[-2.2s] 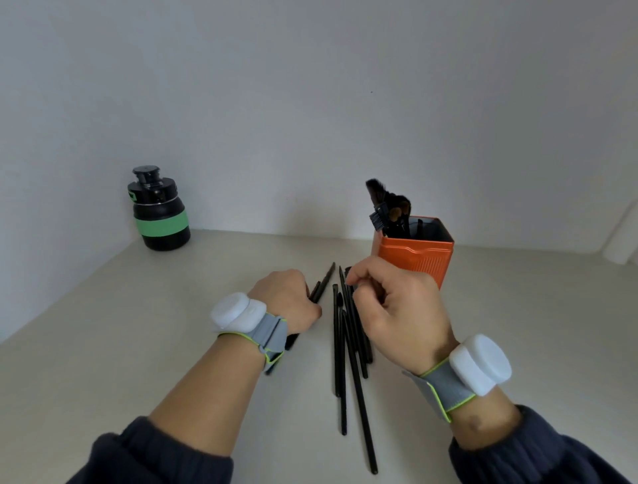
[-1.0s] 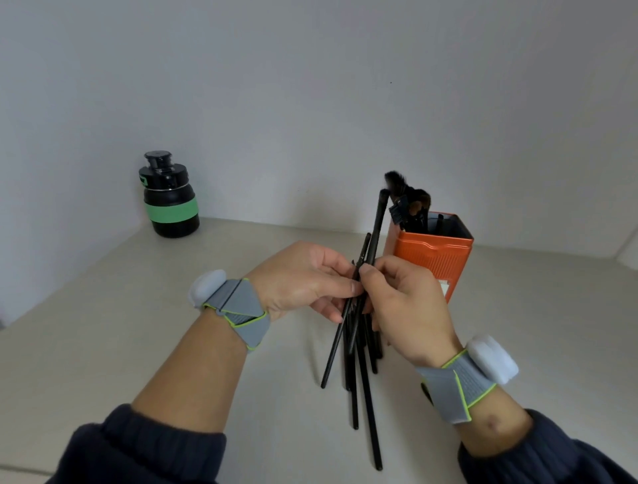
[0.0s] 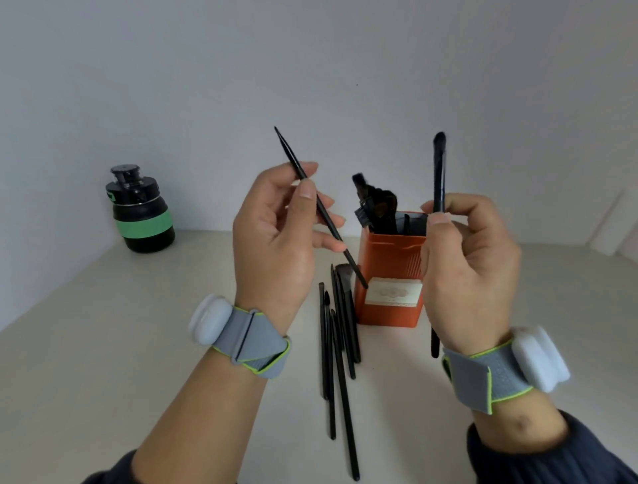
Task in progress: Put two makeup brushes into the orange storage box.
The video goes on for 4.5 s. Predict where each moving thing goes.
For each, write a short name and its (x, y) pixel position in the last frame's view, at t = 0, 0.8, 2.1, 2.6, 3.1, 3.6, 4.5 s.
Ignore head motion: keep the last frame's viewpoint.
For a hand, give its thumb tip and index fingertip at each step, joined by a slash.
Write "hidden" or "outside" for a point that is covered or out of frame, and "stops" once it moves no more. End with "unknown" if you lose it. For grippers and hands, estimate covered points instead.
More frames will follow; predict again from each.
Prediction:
black eyebrow brush: (438, 239) (519, 199) (424, 225) stops
thin black makeup pencil: (321, 208) (303, 191) (373, 231) (439, 222) stops
small angled black brush: (323, 341) (323, 341) (323, 341) (323, 341) (310, 348) (250, 338) (274, 291)
black spoolie brush: (330, 366) (330, 366) (330, 366) (330, 366) (331, 370) (256, 365) (347, 308)
left hand: (306, 186)/(316, 169) (285, 178)/(287, 172) (378, 235)/(371, 223) (327, 296)/(317, 286) (326, 313)/(312, 300) (289, 311)/(280, 309) (315, 260)/(319, 242)
right hand: (445, 208)/(428, 213) (540, 193)/(536, 177) (417, 232)/(415, 211) (367, 265)/(350, 266) (346, 287)/(331, 291) (319, 307)/(310, 313) (344, 288)/(338, 253)

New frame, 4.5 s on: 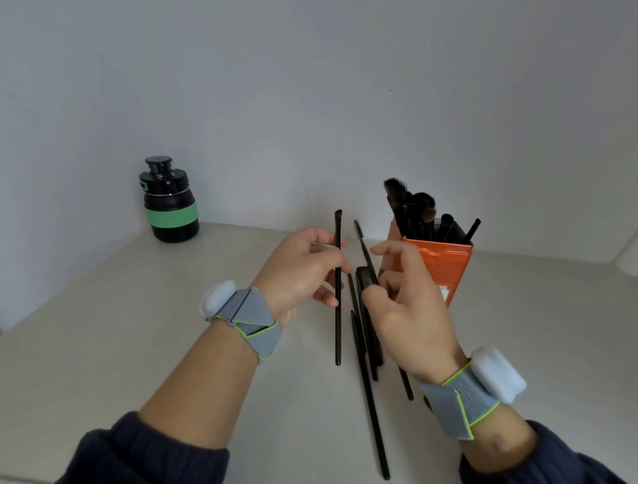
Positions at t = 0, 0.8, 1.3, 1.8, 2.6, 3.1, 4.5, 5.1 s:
small angled black brush: (338, 286) (398, 247) (420, 215) (437, 229) (441, 238) hidden hidden hidden
black spoolie brush: (384, 309) (495, 235) (572, 215) (459, 219) (469, 229) stops
long flat-tipped black brush: (370, 395) (370, 395) (370, 395) (370, 395) (370, 395) (370, 395) (327, 378) (329, 371)
fine black liner brush: (355, 304) (355, 304) (355, 304) (355, 304) (355, 304) (355, 304) (355, 304) (323, 306)
left hand: (343, 260)/(347, 243) (331, 199)/(333, 181) (321, 173)/(323, 163) (384, 208)/(391, 206) (416, 238)/(416, 234) (361, 282)/(355, 284) (317, 315)/(306, 302) (324, 322)/(315, 319)
right hand: (373, 290)/(369, 254) (502, 216)/(504, 205) (568, 213)/(567, 200) (452, 221)/(436, 224) (455, 228)/(451, 208) (398, 256)/(402, 273) (328, 327)/(309, 319) (323, 315)/(330, 311)

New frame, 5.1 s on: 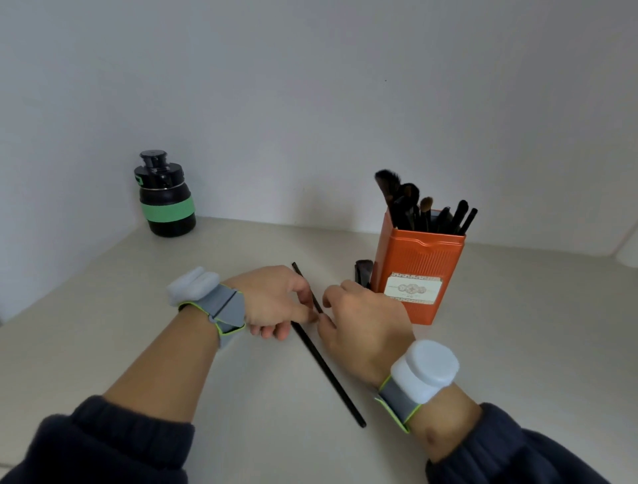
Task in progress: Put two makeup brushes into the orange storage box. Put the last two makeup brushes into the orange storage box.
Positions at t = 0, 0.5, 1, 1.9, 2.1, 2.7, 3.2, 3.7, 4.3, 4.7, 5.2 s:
long flat-tipped black brush: (321, 362) (264, 321) (295, 270) (370, 186) (373, 187) (390, 201) (406, 207) hidden hidden hidden hidden
fine black liner brush: (313, 297) (311, 309) (352, 237) (546, 190) (509, 188) (437, 203) (435, 207) stops
slim black eyeshadow brush: (358, 276) (358, 276) (358, 276) (358, 276) (358, 276) (358, 276) (358, 276) (358, 276) (360, 324) (342, 318) (325, 331)
wide fluffy black brush: (366, 277) (366, 277) (366, 277) (366, 277) (366, 277) (366, 277) (366, 277) (366, 277) (365, 309) (347, 318) (348, 308)
left hand: (319, 315)/(310, 312) (297, 300)/(289, 274) (308, 219)/(315, 203) (294, 142)/(285, 133) (315, 154)/(310, 145) (368, 190)/(380, 182) (395, 210)/(399, 201) (354, 226)/(365, 226) (353, 288)/(364, 288) (330, 303)/(343, 297) (321, 295)/(304, 281)
right hand: (316, 307)/(324, 304) (311, 314)/(333, 325) (348, 236)/(357, 288) (547, 189)/(539, 181) (501, 189)/(485, 189) (434, 212)/(428, 209) (439, 209)/(426, 209) (441, 223)/(444, 195) (380, 261)/(371, 265) (339, 311)/(343, 298) (336, 305)/(348, 309)

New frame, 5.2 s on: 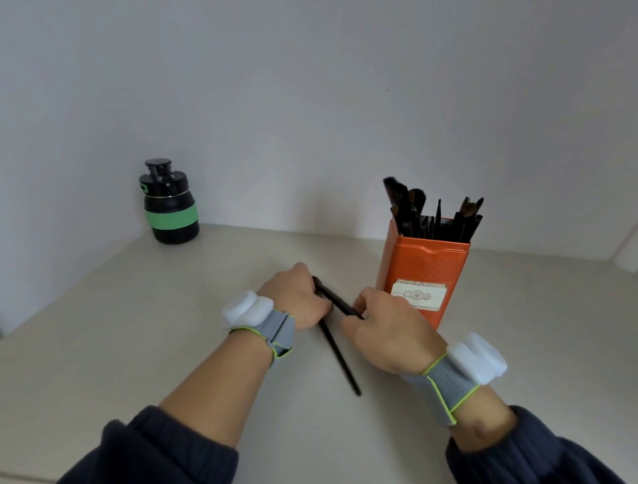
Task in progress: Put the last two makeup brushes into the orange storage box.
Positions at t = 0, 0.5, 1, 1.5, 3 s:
slim black eyeshadow brush: (330, 337) (303, 327) (373, 248) (413, 202) (422, 232)
wide fluffy black brush: (354, 314) (405, 236) (499, 219) (583, 207) (478, 222)
left hand: (326, 301)/(309, 287) (325, 283)/(319, 282) (349, 206)/(360, 221) (315, 158)/(325, 156) (402, 230)/(401, 235)
right hand: (342, 311)/(353, 316) (395, 243)/(381, 237) (485, 206)/(469, 206) (557, 197)/(570, 184) (452, 220)/(445, 210)

